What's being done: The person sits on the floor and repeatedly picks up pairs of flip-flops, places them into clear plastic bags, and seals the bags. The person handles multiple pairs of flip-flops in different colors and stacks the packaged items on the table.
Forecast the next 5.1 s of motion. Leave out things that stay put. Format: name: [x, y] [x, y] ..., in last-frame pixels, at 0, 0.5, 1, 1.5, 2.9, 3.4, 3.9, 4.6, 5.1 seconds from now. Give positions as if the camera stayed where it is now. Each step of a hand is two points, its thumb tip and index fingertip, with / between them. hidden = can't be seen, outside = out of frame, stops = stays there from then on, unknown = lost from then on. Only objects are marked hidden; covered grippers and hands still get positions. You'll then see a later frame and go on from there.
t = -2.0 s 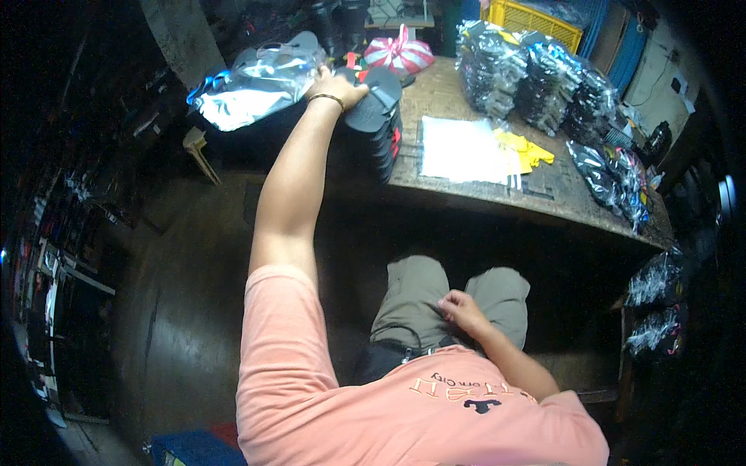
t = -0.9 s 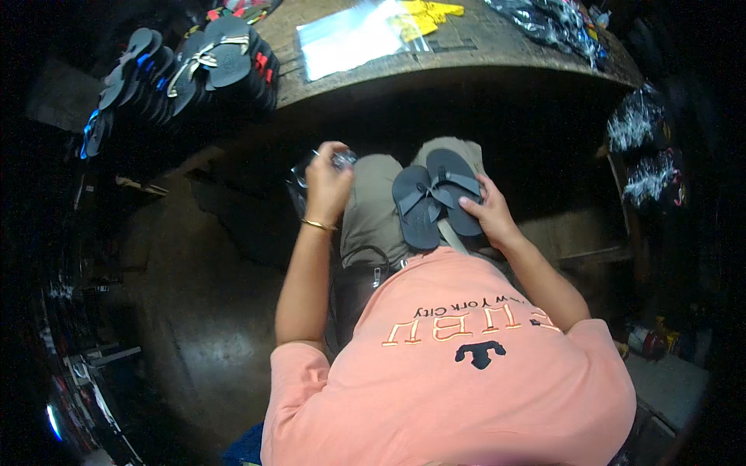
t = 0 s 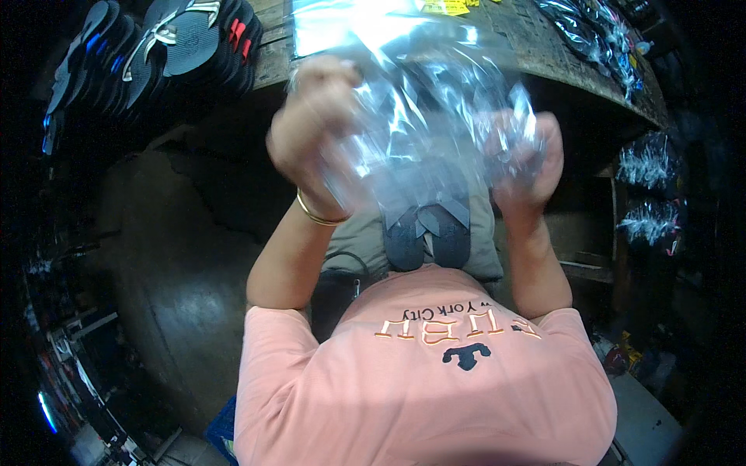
black flip-flop pair with gray straps: [427, 217] [427, 217] [452, 222] [370, 158] [370, 203] [418, 230] [427, 207] [446, 227] [450, 229]
clear plastic bag: [425, 111] [440, 132] [450, 210] [405, 160] [402, 194] [451, 207] [453, 192] [451, 221] [452, 218]
yellow paper label: hidden hidden hidden hidden [550, 74] [424, 193] [414, 182] [405, 208] [410, 220]
left hand: [372, 115]/[371, 115] [404, 155]/[404, 150] [402, 261]/[400, 257] [455, 223]/[453, 215] [473, 225]/[465, 224] [513, 265]/[508, 254] [502, 258]/[498, 242] [521, 289]/[521, 277] [451, 200]/[479, 177]
right hand: [500, 145]/[502, 125] [477, 150]/[473, 152] [481, 275]/[473, 275] [561, 85]/[552, 73] [555, 100]/[557, 88] [454, 212]/[441, 187] [474, 217]/[468, 198] [517, 251]/[509, 246] [502, 233]/[499, 244]

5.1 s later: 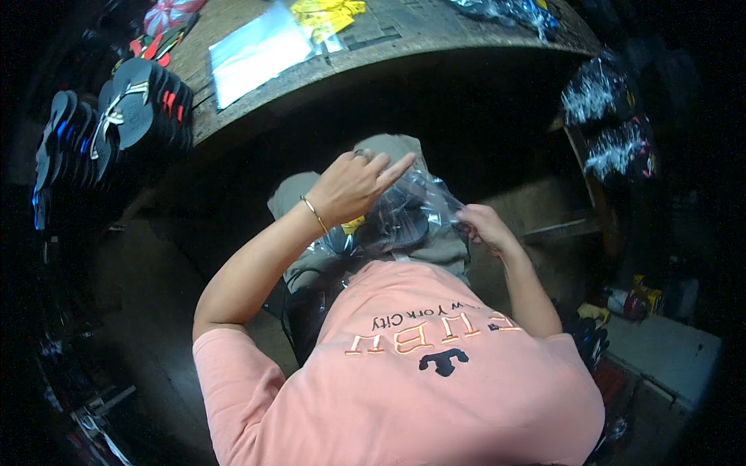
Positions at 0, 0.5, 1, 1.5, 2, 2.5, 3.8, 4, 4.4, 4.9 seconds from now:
black flip-flop pair with gray straps: [379, 218] [429, 145] [453, 198] [443, 199] [429, 201] [437, 201] outside stops
clear plastic bag: [396, 212] [429, 135] [444, 196] [441, 197] [428, 201] [431, 199] outside stops
yellow paper label: [353, 224] hidden hidden hidden [455, 183] [460, 186] outside stops
clear plastic bag: hidden hidden hidden hidden hidden hidden hidden hidden [263, 50] [352, 90]
left hand: [385, 194]/[402, 164] [413, 139]/[432, 140] [403, 203]/[407, 211] [417, 210]/[409, 208] [390, 210]/[396, 218] [377, 186]/[387, 193] [399, 21]/[416, 19] [398, 70]/[366, 45] [300, 71]/[277, 58] [346, 126]/[329, 124]
right hand: [457, 214]/[458, 225] [455, 167]/[454, 157] [412, 210]/[413, 204] [426, 218]/[423, 217] [444, 198]/[451, 197] [381, 196]/[388, 193] [387, 250]/[382, 233] [387, 216]/[386, 192] [330, 53]/[325, 37] [365, 138]/[370, 136]

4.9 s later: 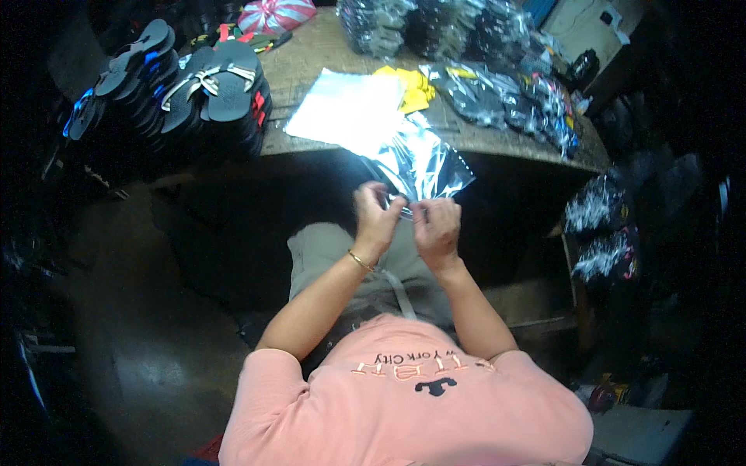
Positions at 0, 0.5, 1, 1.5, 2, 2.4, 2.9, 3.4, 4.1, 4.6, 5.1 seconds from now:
black flip-flop pair with cream striped straps: [212, 84] [212, 84] [212, 84] [215, 80] [223, 73] [389, 268] [391, 280] stops
clear plastic bag: [414, 165] [376, 269] [377, 232] [151, 140] [151, 137] [317, 306] [296, 217] [371, 234] [398, 182] [392, 232] [411, 225]
left hand: [399, 193]/[382, 186] [366, 228]/[370, 240] [349, 222]/[357, 237] [219, 70]/[197, 47] [211, 65]/[205, 64] [374, 271]/[370, 257] [389, 212]/[377, 197] [363, 220]/[359, 215] [360, 173]/[366, 183] [365, 244]/[365, 240] [373, 242]/[377, 228]
right hand: [413, 208]/[418, 208] [404, 236]/[406, 212] [380, 244]/[384, 248] [373, 293]/[376, 265] [390, 252]/[392, 236] [404, 281]/[414, 247] [386, 217]/[389, 183] [400, 218]/[403, 187] [453, 180]/[444, 177] [403, 239]/[404, 234] [451, 233]/[440, 232]

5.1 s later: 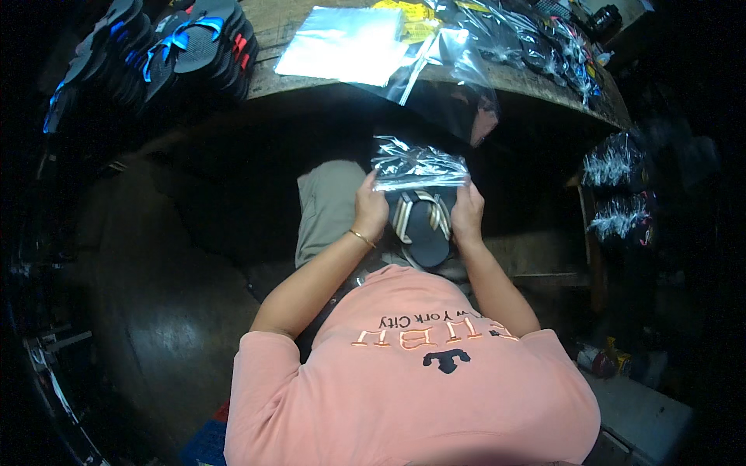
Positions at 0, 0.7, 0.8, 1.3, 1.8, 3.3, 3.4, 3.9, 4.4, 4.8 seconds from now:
black flip-flop pair with cream striped straps: [421, 221] [421, 221] [421, 221] [404, 169] [395, 196] [393, 196] [396, 197] [400, 195] [397, 206] [399, 206]
clear plastic bag: [420, 165] [411, 200] [409, 211] [426, 179] [401, 206] [403, 205] [404, 206] [413, 195] [412, 207] [416, 209]
yellow paper label: hidden hidden hidden hidden hidden hidden hidden [494, 229] [448, 224] [433, 203]
clear plastic bag: [452, 84] [452, 84] [452, 84] [452, 84] [457, 73] [406, 37] stops
left hand: [379, 184]/[382, 169] [368, 209]/[368, 197] [367, 240]/[371, 231] [396, 213]/[399, 213] [423, 268]/[418, 262] [427, 262]/[421, 257] [430, 267]/[424, 259] [483, 243]/[473, 240] [453, 264]/[445, 259] [480, 272]/[471, 269]
right hand: [464, 175]/[452, 174] [448, 222]/[445, 216] [451, 252]/[447, 244] [514, 156]/[504, 138] [415, 54]/[438, 59] [404, 51]/[413, 15] [388, 89]/[384, 56] [479, 227]/[474, 216] [452, 214]/[447, 201] [449, 200]/[443, 188]

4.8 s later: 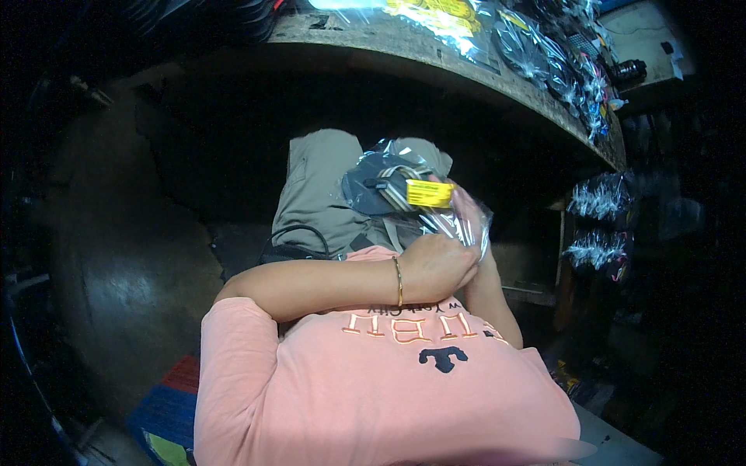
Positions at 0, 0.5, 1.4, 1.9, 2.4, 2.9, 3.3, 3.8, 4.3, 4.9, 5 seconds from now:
black flip-flop pair with cream striped straps: [396, 189] [406, 198] [406, 188] [395, 200] [405, 208] [403, 199] [472, 171] [449, 216] [449, 224] [432, 212] [435, 213]
clear plastic bag: [414, 196] [418, 202] [408, 202] [399, 205] [408, 211] [402, 202] [460, 170] [441, 211] [441, 219] [425, 208] [425, 210]
yellow paper label: [429, 193] [376, 181] [401, 151] [389, 168] [382, 173] [374, 159] [480, 153] [458, 242] [458, 244] [463, 237] [463, 236]
left hand: [469, 271]/[459, 266] [470, 260]/[467, 251] [457, 284]/[451, 280] [471, 279]/[465, 278] [474, 290]/[476, 278] [416, 199]/[405, 202] [466, 229]/[471, 222] [414, 209]/[406, 208] [418, 214]/[416, 209] [403, 203]/[403, 193] [398, 198]/[402, 196]
right hand: [448, 194]/[441, 182] [412, 228]/[416, 186] [405, 241]/[414, 205] [433, 216]/[441, 193] [457, 246]/[460, 234] [478, 221]/[477, 222] [474, 220]/[472, 210] [420, 235]/[427, 222] [425, 226]/[432, 218] [444, 231]/[449, 229] [433, 234]/[436, 231]

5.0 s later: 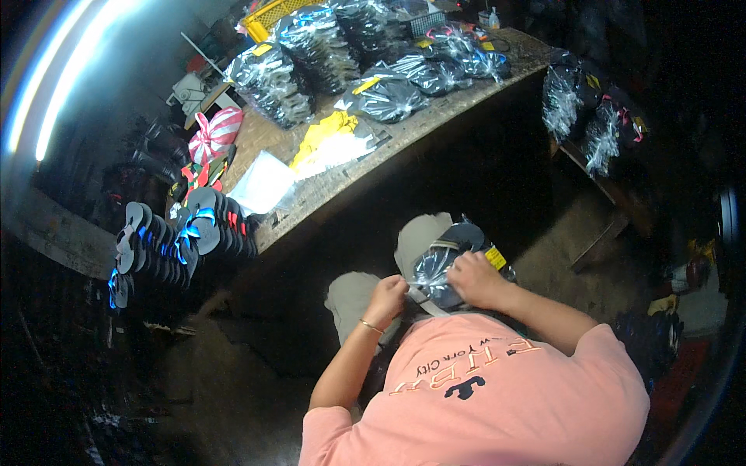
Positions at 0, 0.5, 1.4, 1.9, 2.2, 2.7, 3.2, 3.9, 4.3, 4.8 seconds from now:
black flip-flop pair with cream striped straps: [459, 262] [460, 260] [464, 263] [463, 263] [458, 242] [380, 100] stops
clear plastic bag: [455, 264] [458, 260] [461, 263] [460, 263] [456, 242] [380, 100] stops
yellow paper label: [494, 257] [488, 267] [486, 268] [487, 264] [491, 263] [358, 90] stops
clear plastic bag: [336, 149] [336, 149] [336, 149] [336, 149] [336, 149] [336, 149] [340, 154] [366, 192] [345, 234] [164, 299]
left hand: [409, 281]/[413, 277] [410, 271]/[419, 277] [410, 281]/[409, 277] [411, 284]/[414, 284] [424, 253]/[433, 247] [432, 162]/[430, 152] [360, 191]/[341, 167] [369, 211]/[357, 206] [380, 245]/[382, 249] [188, 237]/[173, 248]
right hand: [452, 284]/[454, 280] [408, 271]/[414, 274] [418, 279]/[420, 274] [424, 284]/[422, 277] [424, 285]/[420, 271] [447, 231]/[445, 219] [369, 183]/[364, 163] [409, 175]/[408, 183] [375, 239]/[378, 240] [401, 279]/[410, 281]

